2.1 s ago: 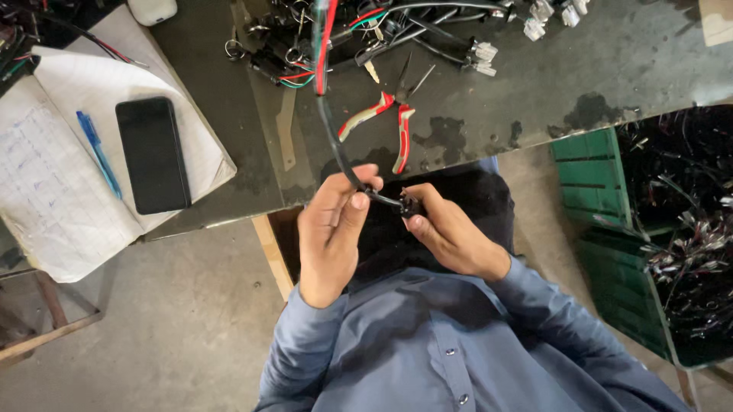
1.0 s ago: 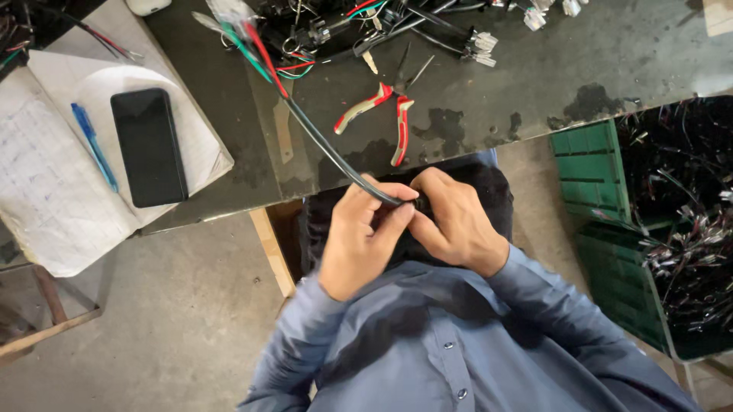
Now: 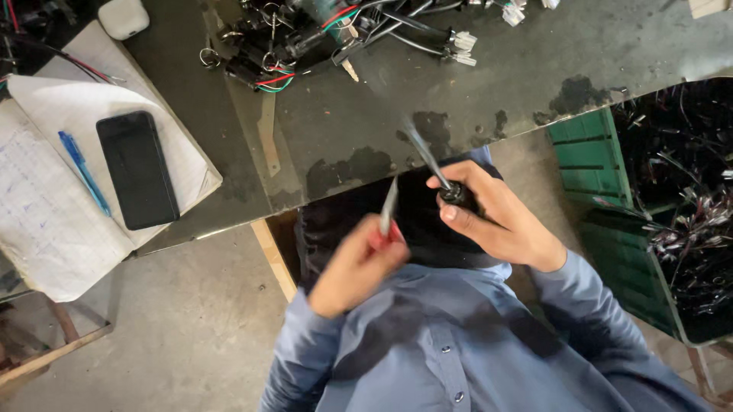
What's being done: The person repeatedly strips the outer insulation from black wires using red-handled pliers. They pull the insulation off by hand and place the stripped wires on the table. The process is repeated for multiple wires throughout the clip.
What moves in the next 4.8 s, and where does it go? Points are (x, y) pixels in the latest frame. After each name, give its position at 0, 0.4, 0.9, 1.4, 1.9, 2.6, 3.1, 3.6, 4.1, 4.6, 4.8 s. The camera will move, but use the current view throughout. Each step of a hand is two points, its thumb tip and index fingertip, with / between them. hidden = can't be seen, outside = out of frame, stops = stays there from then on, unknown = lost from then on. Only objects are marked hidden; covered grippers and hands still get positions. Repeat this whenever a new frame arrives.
red-handled pliers: (387, 224) (402, 213) (390, 230) (394, 225) (393, 232) (407, 246) (401, 236) (390, 231) (398, 219) (363, 91) (363, 91)
black wire with switch and red and green leads: (410, 126) (347, 152) (348, 142) (344, 167) (355, 148) (335, 209) (343, 195) (357, 149) (360, 143) hidden hidden
left hand: (398, 250)/(390, 232) (414, 221)/(407, 202) (396, 237)/(384, 231) (410, 229)/(400, 205) (410, 243)/(394, 236) (419, 243)/(414, 219) (408, 240)/(406, 218) (402, 237)/(386, 228) (411, 220)/(394, 206) (346, 30)/outside (381, 164)/(352, 116)
right hand: (444, 214)/(436, 187) (421, 220)/(405, 184) (420, 208)/(414, 184) (418, 234)/(423, 210) (415, 216)/(422, 197) (422, 286)/(419, 251) (424, 261)/(426, 238) (414, 220)/(420, 202) (423, 219)/(427, 192) (436, 166)/(458, 122) (420, 201)/(402, 180)

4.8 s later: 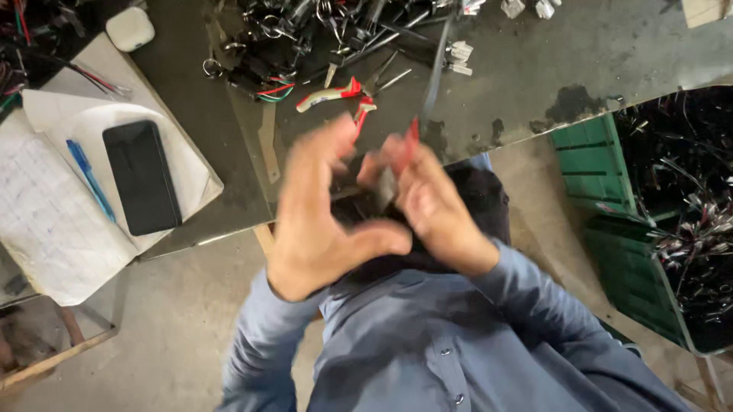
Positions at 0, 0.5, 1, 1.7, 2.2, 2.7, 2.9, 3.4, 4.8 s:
red-handled pliers: (359, 97) (359, 97) (359, 97) (359, 97) (359, 97) (359, 97) (359, 97) (359, 97) (393, 238)
black wire with switch and white connector: (435, 80) (431, 185) (325, 175) (253, 200) (276, 197) (311, 250) (318, 190) (366, 136) (345, 153)
left hand: (373, 171)/(344, 125) (405, 230)/(405, 228) (331, 223)/(362, 226) (284, 208)/(329, 231) (381, 212)/(370, 195) (400, 221)/(391, 189) (393, 220)/(394, 207) (406, 217)/(393, 175) (402, 242)/(387, 238)
right hand: (413, 206)/(396, 186) (427, 185)/(423, 186) (389, 250)/(392, 236) (376, 245)/(384, 215) (389, 224)/(392, 198) (393, 229)/(388, 207) (401, 227)/(407, 214) (426, 210)/(417, 217) (423, 215)/(418, 196)

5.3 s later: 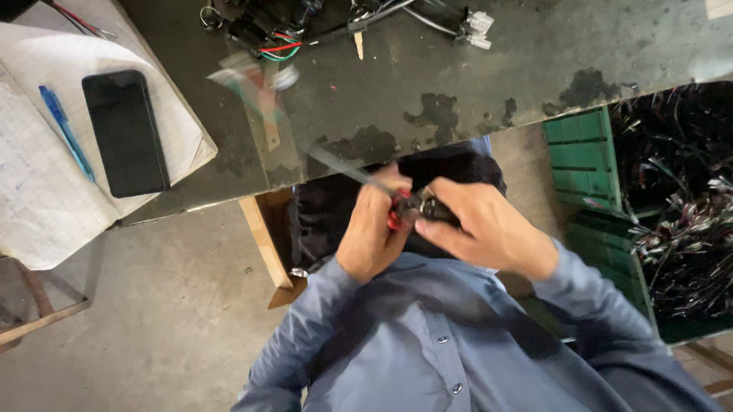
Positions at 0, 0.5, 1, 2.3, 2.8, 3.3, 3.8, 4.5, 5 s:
red-handled pliers: (400, 209) (397, 218) (375, 59) stops
black wire with switch and white connector: (329, 160) (348, 129) hidden hidden hidden hidden hidden hidden hidden
black wire with switch and white connector: hidden hidden hidden (300, 147) (283, 134) (320, 126) (419, 158) (335, 149) (321, 126)
left hand: (412, 212)/(405, 183) (405, 224)/(391, 212) (326, 33)/(321, 2) (307, 174)/(341, 187) (294, 163)/(327, 184) (313, 172)/(350, 187) (393, 188)/(401, 204) (392, 197)/(382, 175) (400, 200)/(384, 169)
right hand: (419, 225)/(433, 206) (406, 206)/(414, 182) (453, 152)/(477, 123) (378, 214)/(387, 183) (383, 209)/(390, 177) (391, 206)/(386, 189) (431, 158)/(404, 116) (400, 210)/(399, 181) (400, 213)/(393, 183)

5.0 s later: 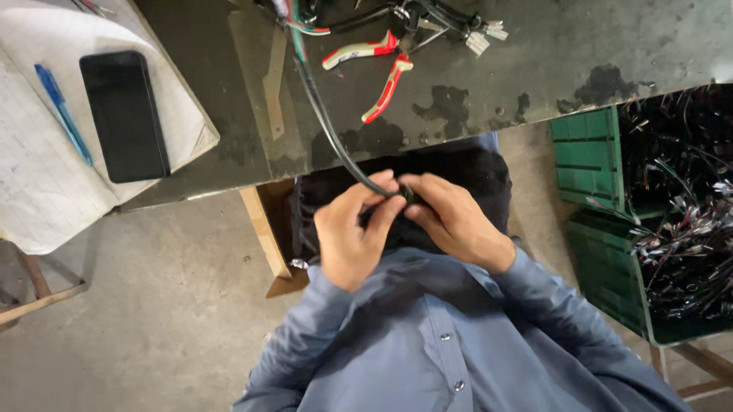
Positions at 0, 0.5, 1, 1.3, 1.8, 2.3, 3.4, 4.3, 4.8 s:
red-handled pliers: (394, 55) (394, 55) (394, 55) (382, 175) (407, 192) (385, 201) (393, 204) (393, 189) (380, 178)
black wire with switch and white connector: (328, 124) (316, 158) (444, 101) (437, 88) (350, 133) (340, 120) (345, 121) (352, 124) (682, 61)
left hand: (406, 200)/(391, 169) (403, 210)/(408, 190) (421, 128)/(364, 56) (386, 200)/(378, 179) (413, 206)/(407, 189) (389, 214)/(381, 195) (413, 204)/(398, 192) (402, 209)/(386, 192) (389, 183)/(369, 169)
right hand: (406, 213)/(399, 183) (412, 210)/(420, 195) (469, 181)/(456, 172) (463, 179)/(455, 161) (426, 195)/(418, 150) (412, 188)/(409, 164) (407, 187)/(416, 161) (428, 191)/(438, 170) (569, 104)/(579, 96)

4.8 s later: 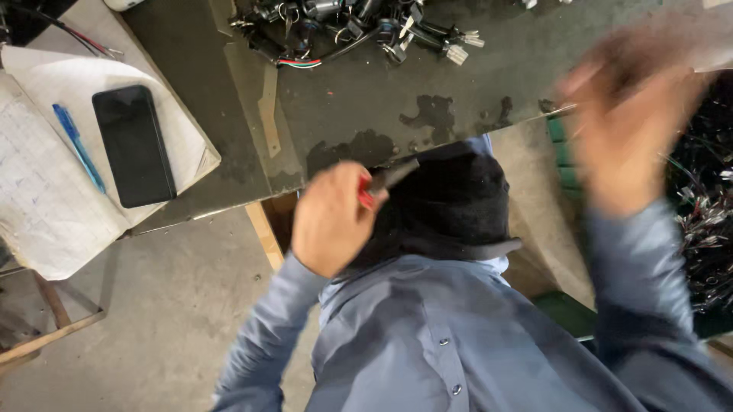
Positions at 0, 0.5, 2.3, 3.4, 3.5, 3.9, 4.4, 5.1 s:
red-handled pliers: (369, 189) (347, 87) (359, 110) (346, 100) stops
black wire with switch and red and green leads: hidden hidden hidden hidden outside (475, 137) (382, 123) (307, 109)
left hand: (381, 194)/(362, 181) (368, 109)/(334, 76) (382, 131)/(354, 107) (305, 7)/outside outside (410, 170)/(412, 162) (368, 161)/(389, 176) (314, 150)/(344, 132)

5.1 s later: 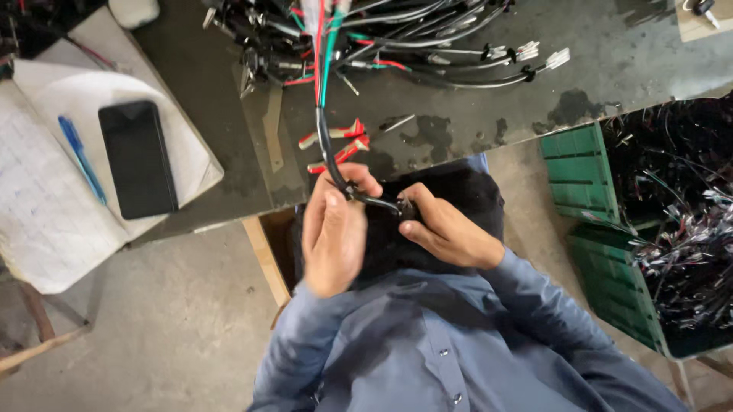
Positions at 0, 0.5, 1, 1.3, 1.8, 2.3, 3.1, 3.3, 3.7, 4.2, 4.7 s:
red-handled pliers: (354, 137) (354, 137) (354, 137) (354, 137) (354, 137) (354, 137) (415, 211) (398, 218) (391, 223) (397, 221) (391, 221)
black wire with switch and red and green leads: (325, 143) (380, 125) (378, 119) (339, 191) (335, 171) (348, 196) (368, 160) (363, 158) (356, 149) (357, 143) (356, 171)
left hand: (335, 185)/(362, 168) (397, 211)/(386, 191) (408, 216)/(393, 186) (412, 215)/(415, 197) (401, 211)/(405, 201) (419, 227)/(417, 208) (423, 223)/(415, 205) (409, 231)/(403, 211) (399, 228)/(387, 219) (411, 228)/(397, 219) (404, 227)/(392, 214)
right hand: (403, 228)/(404, 207) (399, 224)/(402, 192) (411, 223)/(406, 194) (410, 222)/(414, 205) (400, 219)/(410, 204) (422, 225)/(417, 220) (434, 225)/(420, 192) (426, 215)/(418, 179) (417, 210)/(415, 188) (416, 209)/(421, 185) (418, 228)/(424, 204)

